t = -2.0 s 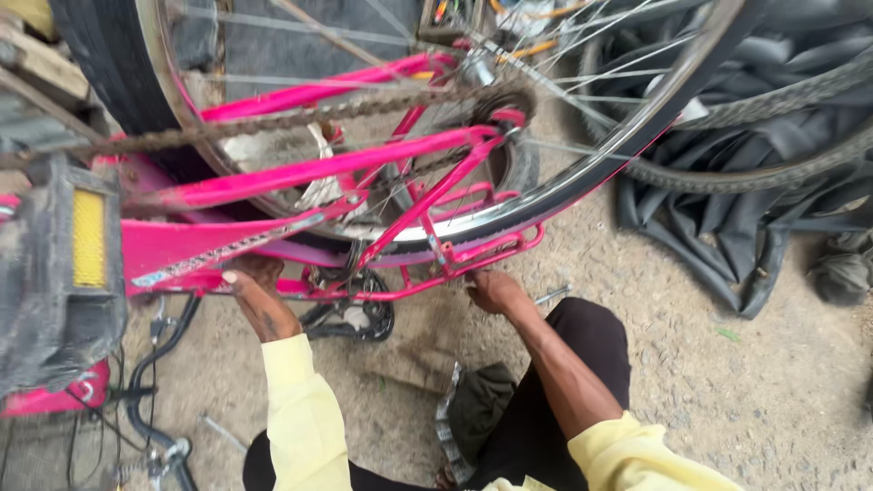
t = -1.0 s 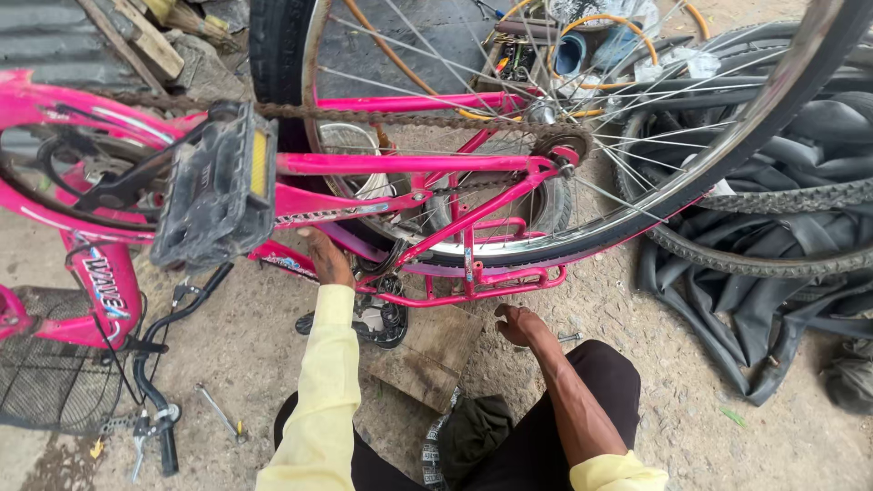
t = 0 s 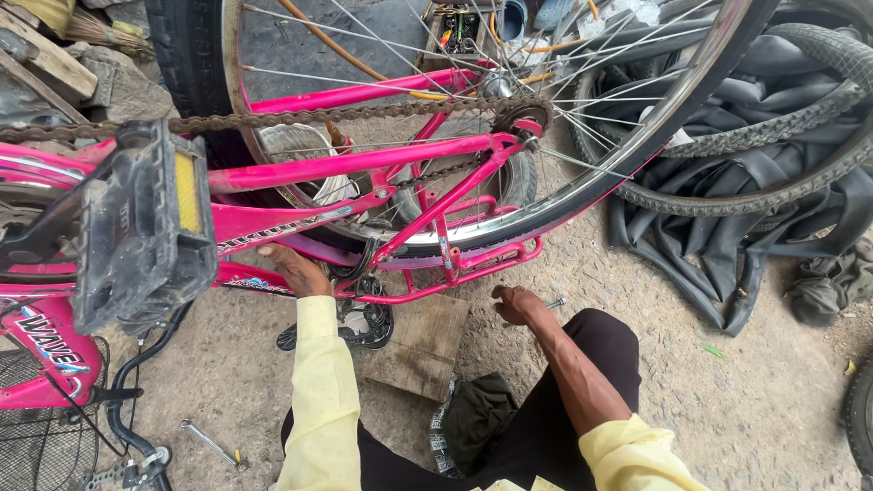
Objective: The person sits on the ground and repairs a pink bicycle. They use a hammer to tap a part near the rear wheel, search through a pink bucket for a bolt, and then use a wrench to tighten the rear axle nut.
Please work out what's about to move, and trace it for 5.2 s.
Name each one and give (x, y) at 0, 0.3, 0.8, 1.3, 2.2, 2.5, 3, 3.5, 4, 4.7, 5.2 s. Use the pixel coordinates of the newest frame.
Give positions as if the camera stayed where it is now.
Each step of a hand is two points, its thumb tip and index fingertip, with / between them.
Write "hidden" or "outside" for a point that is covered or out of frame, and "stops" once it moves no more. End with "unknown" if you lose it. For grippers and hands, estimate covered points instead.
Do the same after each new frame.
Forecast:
left hand: (265, 247)/(266, 230) (267, 247)/(263, 230) (261, 247)/(247, 227) (252, 255)/(263, 227) (322, 245)/(310, 228) (306, 231)/(302, 215) (282, 236)/(301, 202) (282, 238)/(292, 205) (278, 243)/(283, 210) (334, 185)/(256, 219) (334, 193)/(302, 195)
right hand: (497, 306)/(493, 296) (496, 305)/(493, 293) (488, 300)/(485, 291) (648, 251)/(608, 207) (602, 246)/(573, 223) (504, 304)/(509, 281) (509, 317)/(507, 300) (504, 317)/(503, 300) (509, 316)/(508, 301) (510, 314)/(507, 301) (501, 315)/(498, 301)

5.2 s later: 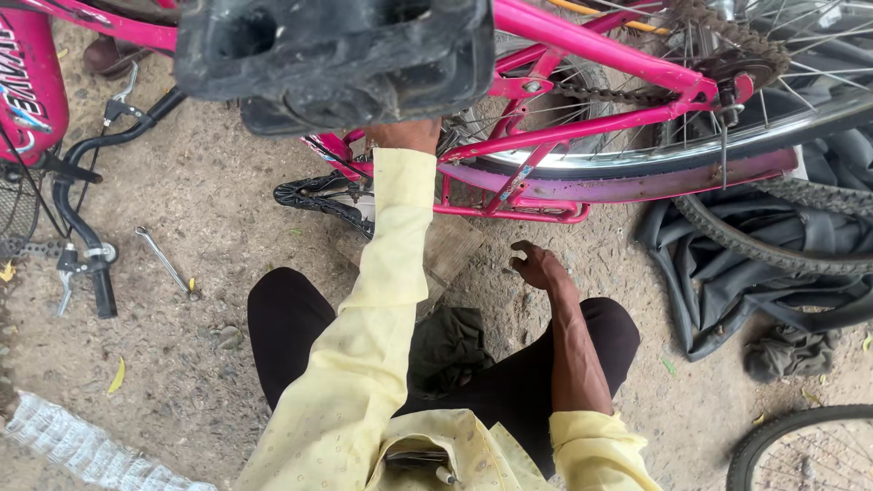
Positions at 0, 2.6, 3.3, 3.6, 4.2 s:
dark green cloth: (447, 349) (460, 331) (679, 324) stops
metal rod tool with clamp head: hidden (523, 399) (523, 399) (536, 385) (509, 315)
right hand: (513, 259)/(514, 244) (480, 336)/(485, 320) (555, 404)/(555, 410) (544, 392)/(541, 394) (486, 321)/(486, 306)

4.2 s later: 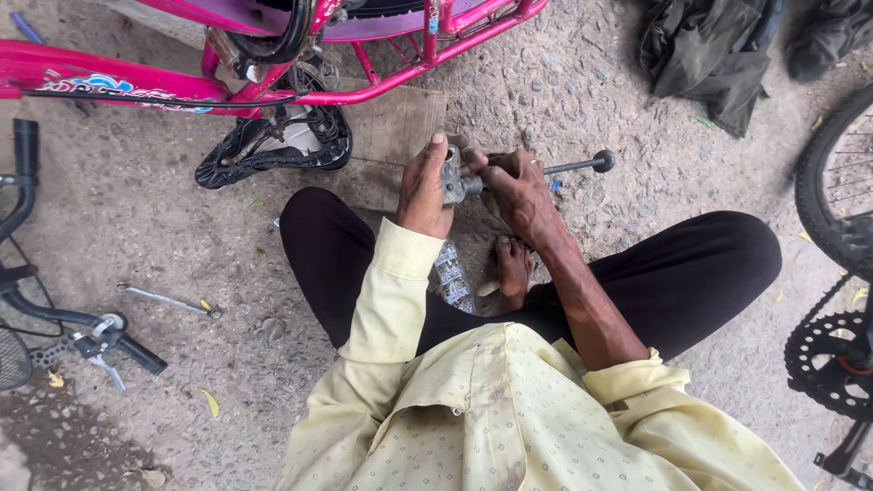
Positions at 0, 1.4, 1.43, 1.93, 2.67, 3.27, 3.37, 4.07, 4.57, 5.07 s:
metal rod tool with clamp head: (511, 175) (596, 119) (581, 129) (518, 162) (489, 157) (462, 153) (456, 156) (425, 151) (418, 151) (425, 171)
dirty brown rag: hidden (483, 179) (483, 179) (483, 179) (483, 179) (571, 175) (637, 163) (496, 144) (453, 149) (489, 167)
left hand: (433, 133)/(463, 139) (463, 184)/(472, 162) (474, 193)/(479, 167) (489, 254)/(493, 194) (499, 225)/(510, 202) (415, 165)/(427, 168) (397, 159)/(407, 158) (366, 150)/(376, 139) (380, 144)/(398, 130) (412, 142)/(427, 131)
right hand: (492, 190)/(483, 174) (573, 182)/(555, 200) (560, 187)/(545, 198) (513, 180)/(505, 194) (522, 175)/(531, 180) (647, 169)/(641, 169) (658, 151)/(664, 151) (481, 151)/(473, 123) (460, 169)/(444, 131) (535, 160)/(535, 140)

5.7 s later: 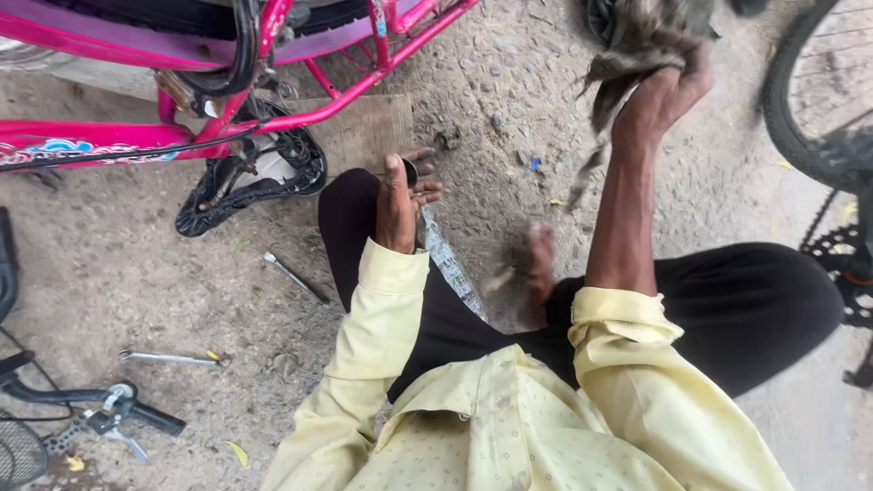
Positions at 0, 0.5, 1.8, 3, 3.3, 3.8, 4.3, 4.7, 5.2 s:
metal rod tool with clamp head: (428, 154) (472, 193) (520, 192) (523, 150) (515, 149) (521, 158) (519, 144) (506, 109) (535, 147)
dirty brown rag: (638, 55) (500, 148) (610, 21) outside (564, 37) (589, 25) (548, 43) (571, 19) outside
left hand: (389, 163)/(427, 156) (476, 216)/(461, 198) (526, 239)/(512, 205) (487, 244)/(505, 197) (474, 244)/(498, 193) (483, 248)/(491, 198) (481, 248)/(482, 199) (488, 196)/(476, 144) (508, 243)/(504, 201)
right hand: (668, 62)/(665, 39) (475, 146)/(469, 154) outside outside (582, 25)/(568, 14) outside/(582, 3) (553, 30)/(559, 30) outside outside

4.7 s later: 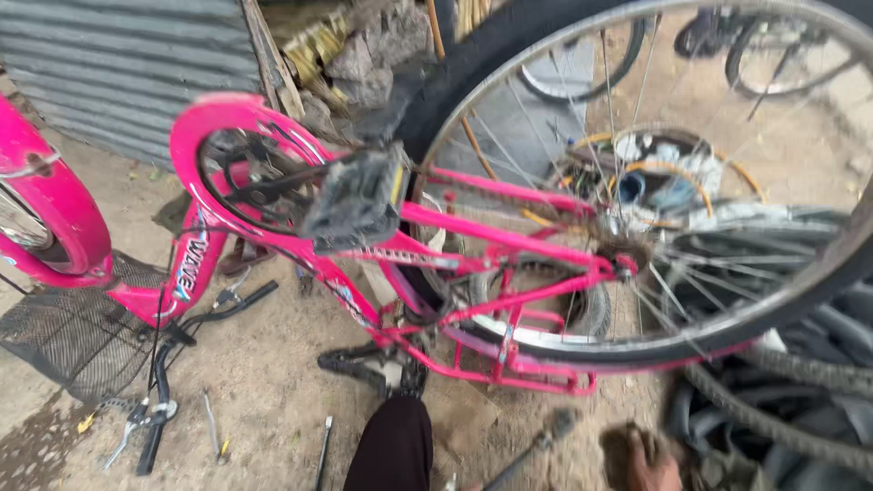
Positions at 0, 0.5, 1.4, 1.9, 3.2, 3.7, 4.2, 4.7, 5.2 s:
metal rod tool with clamp head: (532, 447) outside (592, 424) (537, 440) (565, 415) (549, 424) (550, 447) (534, 451) (589, 429)
dirty brown rag: (628, 450) (676, 470) outside (626, 467) (598, 376) (637, 428) (678, 471) (655, 477) hidden
left hand: outside/(500, 450) outside (544, 422)/(548, 385) (547, 395)/(553, 398) (569, 419)/(565, 419) (557, 405)/(564, 402) (584, 456)/(579, 426) (576, 465)/(576, 438) (576, 459)/(560, 417)
right hand: (632, 429)/(641, 430) (690, 445)/(686, 445) (589, 417)/(600, 413) (611, 477)/(627, 463) (602, 407)/(612, 397) (692, 441)/(668, 434) (736, 459)/(710, 458) (697, 437)/(696, 454) outside/(549, 480)

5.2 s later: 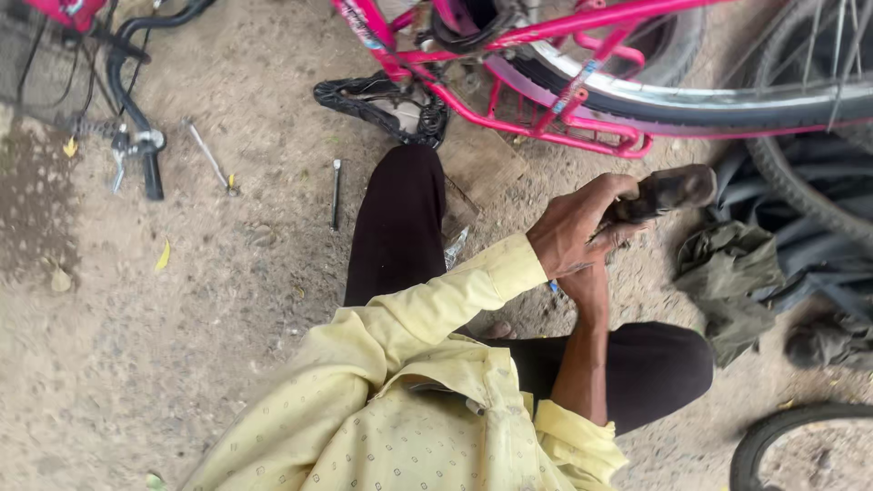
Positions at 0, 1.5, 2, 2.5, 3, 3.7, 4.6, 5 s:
metal rod tool with clamp head: (652, 199) (552, 236) (530, 230) stops
small grease tub: hidden hidden hidden (163, 105) (163, 105) (197, 101) (189, 195) (204, 190)
pink plastic bucket: hidden hidden hidden (219, 79) (219, 79) (219, 79) (219, 79) (234, 95)
left hand: (636, 234)/(634, 187) (472, 178)/(453, 131) (190, 27)/(77, 8) (227, 111)/(182, 99) (183, 115)/(183, 122) (221, 118)/(221, 133) (189, 221)/(202, 232) (280, 135)/(297, 135)
right hand: (553, 253)/(569, 235) (572, 225)/(588, 206) (316, 191)/(319, 158) (182, 274)/(182, 267) (207, 371)/(190, 352) (474, 158)/(480, 155) (485, 168)/(493, 167) (501, 186)/(511, 181)

